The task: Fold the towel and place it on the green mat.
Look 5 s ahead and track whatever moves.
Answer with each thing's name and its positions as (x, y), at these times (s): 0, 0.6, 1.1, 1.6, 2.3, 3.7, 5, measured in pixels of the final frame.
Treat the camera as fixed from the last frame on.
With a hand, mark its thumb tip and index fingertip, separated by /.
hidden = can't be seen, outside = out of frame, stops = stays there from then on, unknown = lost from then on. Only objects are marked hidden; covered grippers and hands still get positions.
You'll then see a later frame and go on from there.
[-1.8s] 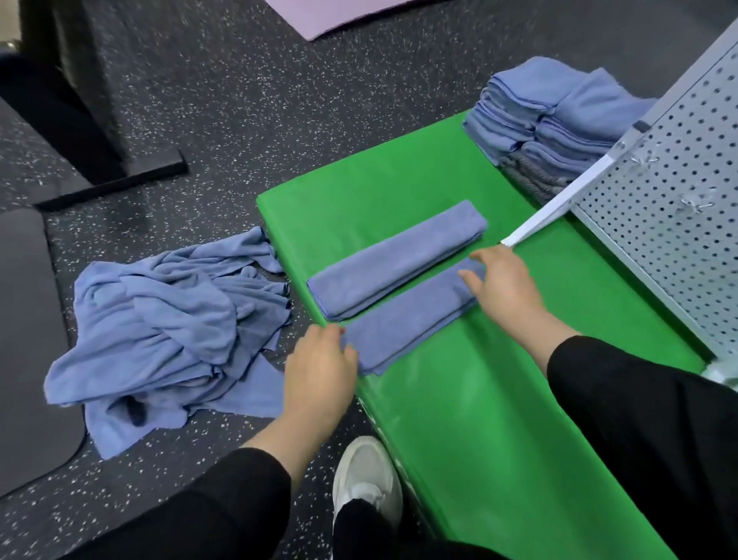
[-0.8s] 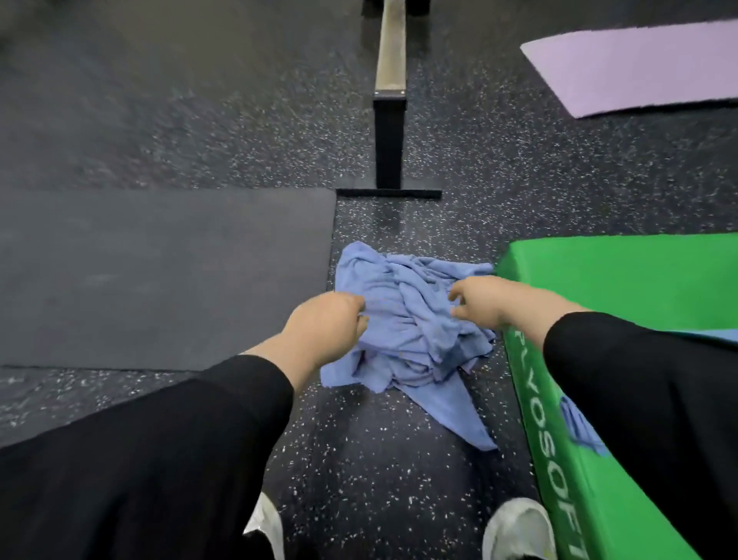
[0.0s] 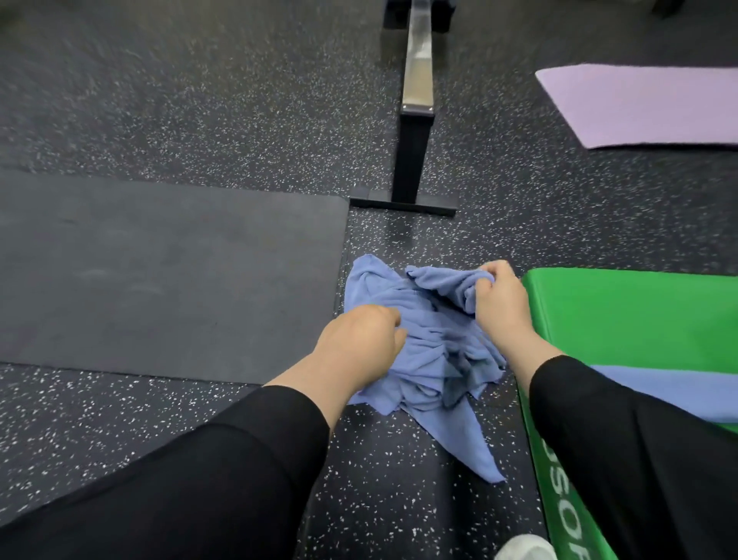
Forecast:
blue towel with logo: (453, 294) (584, 430) (564, 510) (449, 423) (474, 378) (419, 373) (427, 373)
left hand: (394, 327)/(387, 329) (579, 321)/(550, 317) (504, 364)/(503, 392) (327, 305)/(337, 317) (462, 270)/(448, 329) (333, 305)/(354, 304) (409, 289)/(430, 310)
right hand: (487, 281)/(479, 278) (592, 270)/(673, 312) (586, 315)/(706, 387) (598, 215)/(698, 290) (459, 281)/(423, 249) (496, 255)/(515, 290) (412, 319)/(394, 263)

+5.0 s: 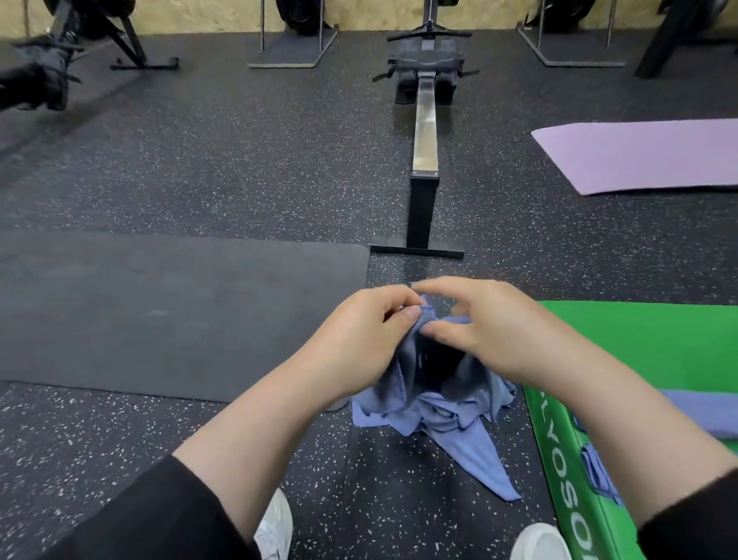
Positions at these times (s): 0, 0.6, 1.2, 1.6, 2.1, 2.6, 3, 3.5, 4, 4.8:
blue towel with logo: (429, 360) (438, 352) (412, 369) (414, 358) (411, 378) (423, 352) (445, 392) (427, 337) (418, 312) (427, 310)
left hand: (415, 307)/(429, 319) (374, 278)/(379, 291) (394, 282)/(385, 315) (387, 279)/(384, 306) (424, 302)/(433, 308) (387, 297)/(407, 280) (434, 352)/(417, 341) (371, 332)/(340, 340) (307, 259)/(298, 280) (310, 239)/(315, 267)
right hand: (418, 326)/(406, 292) (470, 314)/(464, 278) (447, 281)/(491, 315) (447, 290)/(446, 323) (425, 299)/(407, 312) (452, 306)/(445, 322) (477, 294)/(462, 316) (519, 271)/(495, 284) (550, 245)/(537, 249) (558, 245)/(547, 255)

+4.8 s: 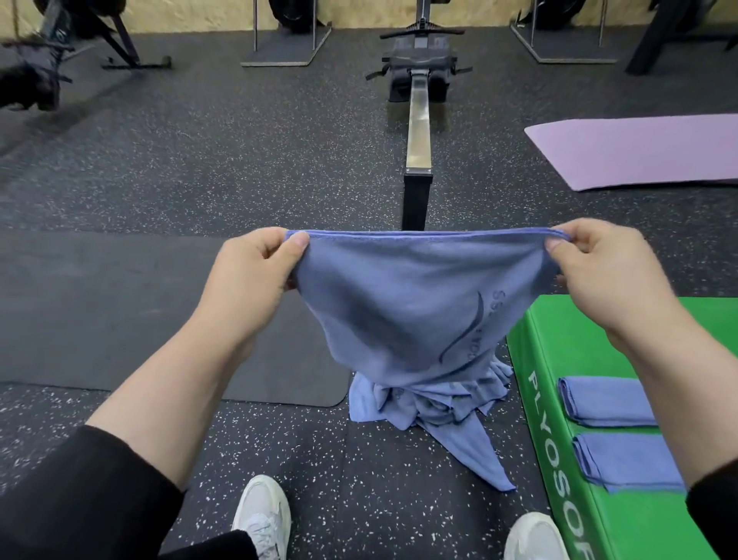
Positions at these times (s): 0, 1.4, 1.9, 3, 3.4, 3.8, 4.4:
blue towel with logo: (417, 303) (437, 300) (421, 327) (423, 364) (419, 318) (417, 352) (410, 312)
left hand: (302, 234)/(307, 262) (306, 295)/(300, 313) (328, 256)/(339, 279) (425, 295)/(421, 307) (387, 292)/(419, 291) (400, 348)/(382, 318) (391, 286)/(375, 272)
right hand: (544, 237)/(534, 248) (530, 228)/(513, 242) (525, 264)/(516, 265) (440, 263)/(415, 289) (442, 289)/(433, 289) (443, 296)/(421, 303) (454, 265)/(438, 273)

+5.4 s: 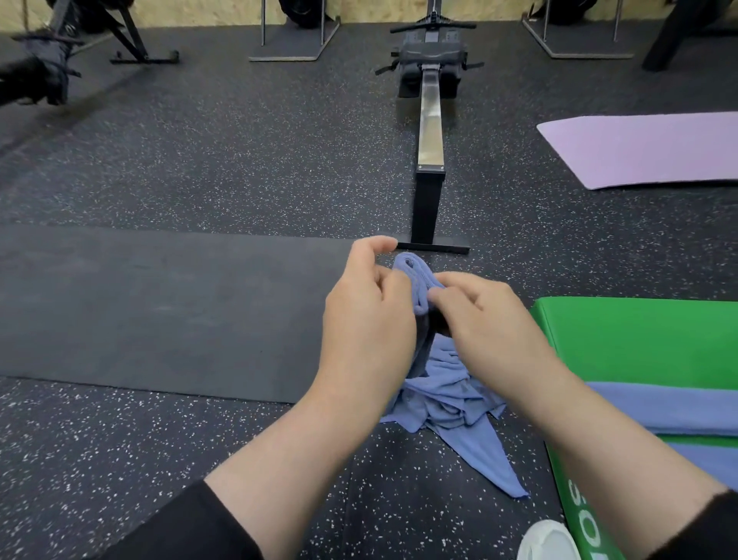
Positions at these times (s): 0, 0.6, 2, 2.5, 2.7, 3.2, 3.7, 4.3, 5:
blue towel with logo: (421, 306) (421, 323) (577, 323) (715, 458) (697, 485) (690, 473) (652, 459) stops
left hand: (390, 275)/(405, 243) (388, 272)/(395, 237) (500, 382)/(470, 368) (624, 467)/(616, 450) (632, 489)/(612, 468) (626, 465)/(620, 443) (555, 436)/(543, 428) (378, 373)/(367, 374) (378, 372)/(374, 370)
right hand: (428, 294)/(417, 311) (442, 285)/(429, 280) (736, 285)/(714, 272) outside outside outside (629, 397)/(626, 393) (437, 389)/(420, 376) (435, 389)/(432, 385)

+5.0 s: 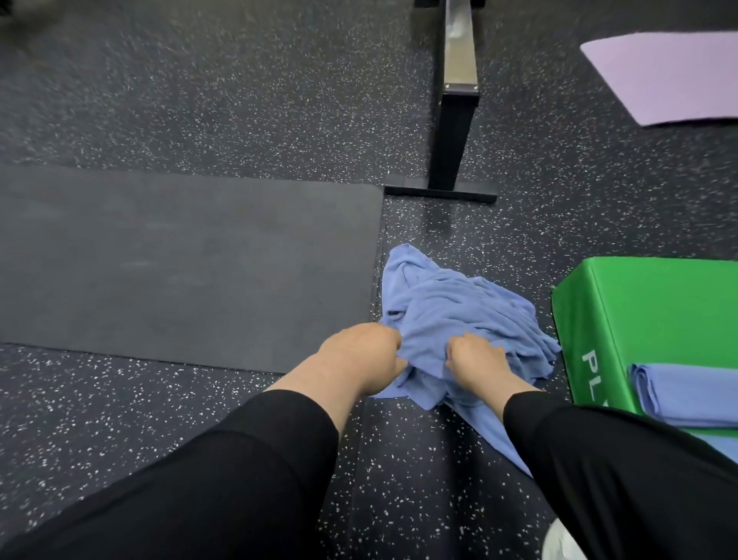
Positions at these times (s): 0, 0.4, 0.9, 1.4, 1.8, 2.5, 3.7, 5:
blue towel: (461, 318) (461, 314) (460, 322) (508, 293) (544, 389) (452, 390) (499, 379) (476, 358)
left hand: (395, 354)/(389, 348) (403, 351)/(389, 352) (390, 345)/(380, 349) (479, 262)/(470, 258) (601, 373)/(545, 378) (584, 254)/(563, 321) (468, 285)/(449, 325) (393, 208)/(363, 257)
right hand: (458, 366)/(455, 362) (457, 351)/(455, 346) (449, 347)/(455, 352) (555, 195)/(550, 218) (609, 218)/(618, 260) (538, 311)/(536, 298) (551, 301)/(553, 276) (547, 285)/(561, 307)

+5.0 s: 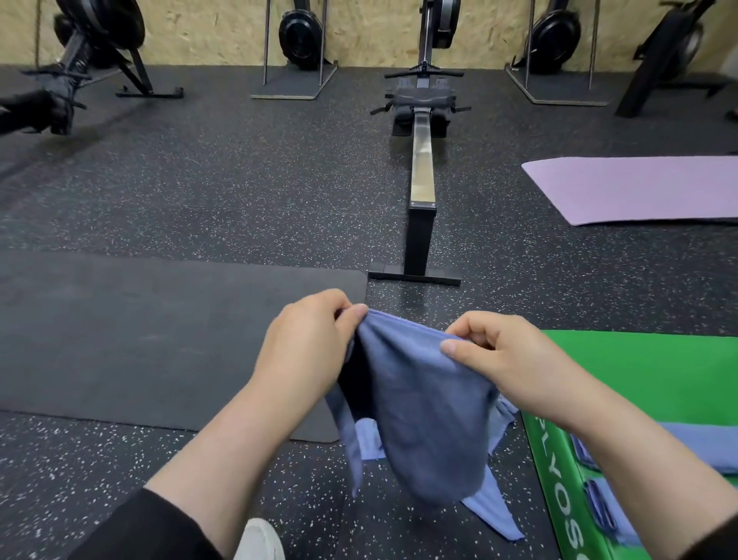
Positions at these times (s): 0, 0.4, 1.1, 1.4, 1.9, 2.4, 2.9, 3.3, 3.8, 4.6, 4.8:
blue towel: (424, 402) (434, 413) (428, 401) (438, 419) (417, 384) (420, 408) (418, 390) (414, 407) (446, 438) (449, 395) (445, 403)
left hand: (359, 303)/(343, 330) (417, 335)/(400, 350) (374, 311)/(366, 323) (423, 336)/(428, 323) (361, 304)/(360, 316) (414, 352)/(424, 307) (425, 343)/(434, 283) (415, 339)/(427, 326) (434, 408)/(426, 397) (337, 386)/(323, 388) (324, 361)/(302, 376)
right hand: (443, 345)/(451, 357) (427, 338)/(430, 345) (437, 346)/(450, 356) (430, 347)/(430, 356) (454, 322)/(504, 348) (429, 346)/(430, 373) (436, 332)/(419, 347) (440, 343)/(417, 348) (479, 335)/(469, 352) (549, 329)/(527, 336) (546, 329)/(523, 336)

